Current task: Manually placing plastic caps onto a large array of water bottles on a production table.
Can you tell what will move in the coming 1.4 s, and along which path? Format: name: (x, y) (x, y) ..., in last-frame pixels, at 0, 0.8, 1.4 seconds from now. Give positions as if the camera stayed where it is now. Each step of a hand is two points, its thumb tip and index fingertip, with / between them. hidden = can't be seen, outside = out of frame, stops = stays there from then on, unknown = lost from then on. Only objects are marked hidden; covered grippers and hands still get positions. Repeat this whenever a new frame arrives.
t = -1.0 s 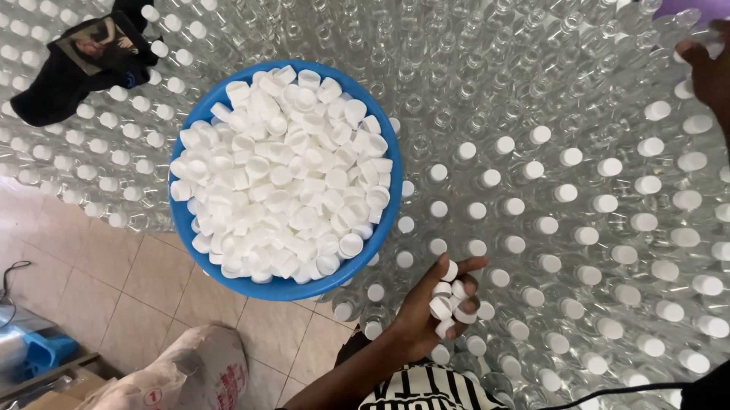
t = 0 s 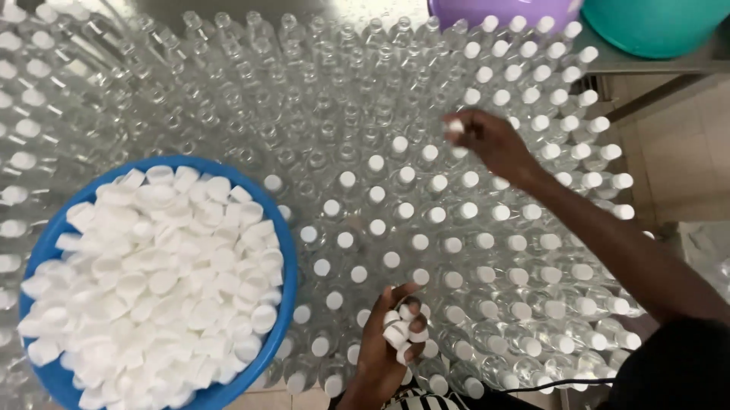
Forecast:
handful of white bottle caps: (403, 329) (382, 308) (384, 302)
white bottle cap: (455, 126) (461, 17) (459, 17)
left hand: (386, 290)/(416, 288) (364, 279)/(371, 301) (366, 267)/(374, 290)
right hand: (447, 133)/(445, 128) (456, 3)/(462, 16) (453, 7)/(453, 14)

